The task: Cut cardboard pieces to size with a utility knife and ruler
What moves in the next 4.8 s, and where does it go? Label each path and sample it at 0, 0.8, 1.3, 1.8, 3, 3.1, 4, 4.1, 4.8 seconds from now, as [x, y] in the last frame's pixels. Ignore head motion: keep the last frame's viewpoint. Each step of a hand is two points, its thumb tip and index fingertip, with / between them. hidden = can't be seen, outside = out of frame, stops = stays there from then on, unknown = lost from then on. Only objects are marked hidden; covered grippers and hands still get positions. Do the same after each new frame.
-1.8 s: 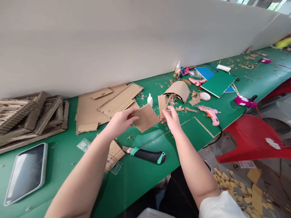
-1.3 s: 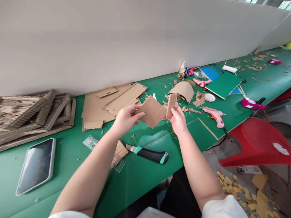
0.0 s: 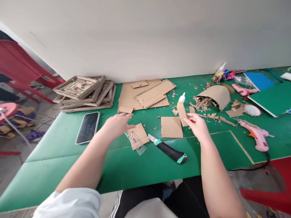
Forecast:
cardboard strip: [183, 115] [156, 133] [153, 150] [158, 153] stops
black and teal utility knife: [168, 150] [168, 150] [167, 148] [178, 137] [168, 138] [165, 138] [161, 140] [161, 140] [165, 138]
clear plastic ruler: [134, 139] [134, 139] [134, 139] [132, 135] [155, 151] [155, 151] [155, 154] stops
small creased cardboard piece: [138, 136] [138, 136] [138, 136] [138, 136] [136, 131] [132, 128] [129, 126] stops
left hand: [135, 124]/[132, 114] [149, 139]/[147, 122] [151, 147]/[151, 136] [149, 152]/[145, 137] [142, 146]/[143, 137] [140, 142]/[140, 133] [161, 175]/[156, 146] [160, 175]/[156, 146] [160, 171]/[157, 146]
right hand: [184, 119]/[184, 117] [159, 137]/[157, 125] [169, 153]/[166, 146] [176, 139]/[174, 135] [167, 140]/[164, 135] [165, 141]/[161, 137] [162, 142]/[158, 139] [162, 142]/[159, 139] [166, 139]/[162, 135]

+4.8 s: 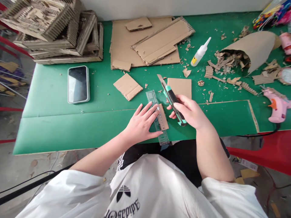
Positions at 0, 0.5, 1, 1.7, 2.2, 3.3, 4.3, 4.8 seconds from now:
black and teal utility knife: [173, 102] [174, 127] [170, 128] [169, 129] [167, 132] [170, 142] [168, 132] [168, 137]
right hand: [173, 103]/[168, 99] [175, 122]/[169, 110] [172, 123]/[167, 110] [172, 124]/[165, 111] [168, 128]/[163, 111] [173, 140]/[167, 123] [170, 127]/[164, 112] [171, 135]/[166, 119]

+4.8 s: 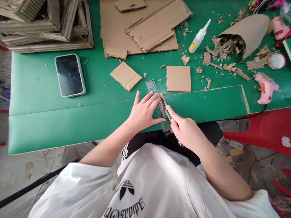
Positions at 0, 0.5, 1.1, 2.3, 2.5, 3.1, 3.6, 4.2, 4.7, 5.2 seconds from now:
cardboard strip: [163, 106] [163, 106] [163, 106] [163, 106] [164, 106] [175, 82] [175, 89] [175, 93] [174, 90] [175, 82]
black and teal utility knife: [173, 122] [175, 131] [177, 136] [178, 136] [179, 136] [207, 88] [214, 85] stops
clear plastic ruler: [158, 105] [158, 105] [158, 105] [145, 98] stops
right hand: [174, 121]/[168, 107] [176, 130]/[170, 113] [179, 139]/[173, 121] [181, 144]/[174, 127] [181, 143]/[174, 129] [206, 93]/[212, 84] [174, 82]/[172, 84] [175, 83]/[170, 85] [175, 86]/[172, 85] [172, 86]/[173, 84]

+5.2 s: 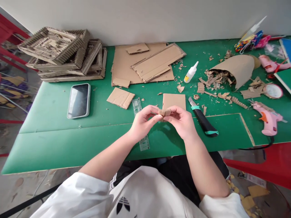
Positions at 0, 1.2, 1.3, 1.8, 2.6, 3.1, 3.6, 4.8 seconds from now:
cardboard strip: [165, 113] [165, 112] [165, 113] [160, 114] [156, 114] [157, 112] [159, 112] [166, 129]
black and teal utility knife: [202, 118] [202, 118] [202, 118] [202, 118] [202, 118] [202, 118] [202, 118] [181, 143]
left hand: [161, 114]/[161, 115] [163, 116]/[161, 118] [163, 117]/[160, 119] [167, 123]/[163, 109] [160, 117]/[152, 111] [157, 115]/[154, 100] [159, 115]/[155, 101] [165, 144]/[166, 132]
right hand: [163, 116]/[164, 114] [168, 113]/[165, 115] [168, 114]/[165, 115] [168, 118]/[159, 111] [166, 119]/[163, 114] [167, 117]/[166, 111] [164, 117]/[164, 117] [189, 147]/[180, 131]

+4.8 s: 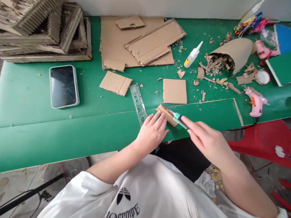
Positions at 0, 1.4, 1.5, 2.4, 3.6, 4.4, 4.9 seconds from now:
cardboard strip: [167, 116] [166, 116] [166, 115] [169, 116] [173, 116] [160, 79] [188, 72]
cardboard strip: hidden hidden hidden hidden [172, 121] [153, 81] [147, 82]
black and teal utility knife: [188, 126] [179, 125] [180, 126] [194, 140] [214, 111] stops
left hand: [168, 129]/[168, 118] [160, 125]/[166, 115] [160, 125]/[166, 115] [158, 125]/[165, 116] [166, 118]/[167, 117] [161, 93]/[159, 88] [145, 87]/[147, 84]
right hand: [193, 130]/[184, 116] [191, 132]/[174, 120] [192, 133]/[175, 121] [204, 147]/[187, 132] [210, 115]/[210, 103] [159, 94]/[159, 92] [184, 85]/[184, 85]

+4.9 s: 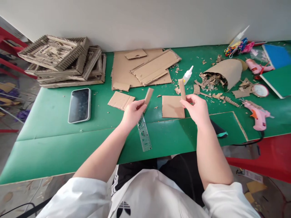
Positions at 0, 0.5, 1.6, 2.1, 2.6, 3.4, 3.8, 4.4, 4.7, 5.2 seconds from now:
square cardboard piece: [173, 107] [173, 107] [172, 120] [172, 120] [164, 111] [165, 112] [163, 113] [161, 115] stops
cardboard strip: [182, 90] [180, 95] [171, 108] [172, 108] [175, 105] [193, 100] [192, 102] stops
cardboard strip: [147, 99] [144, 102] [144, 102] [144, 102] [144, 102] [144, 102] [150, 102] [157, 103] stops
left hand: [145, 104]/[147, 101] [172, 131]/[174, 118] [169, 133]/[170, 125] [170, 132]/[170, 124] [168, 127]/[165, 113] [144, 102]/[140, 102] [148, 104]/[147, 103] [153, 105]/[155, 105] stops
right hand: [180, 101]/[180, 101] [185, 100]/[182, 98] [180, 108]/[176, 108] [180, 108]/[176, 108] [179, 109]/[176, 105] [190, 100]/[190, 93] [170, 114]/[167, 108] [167, 117]/[165, 111] stops

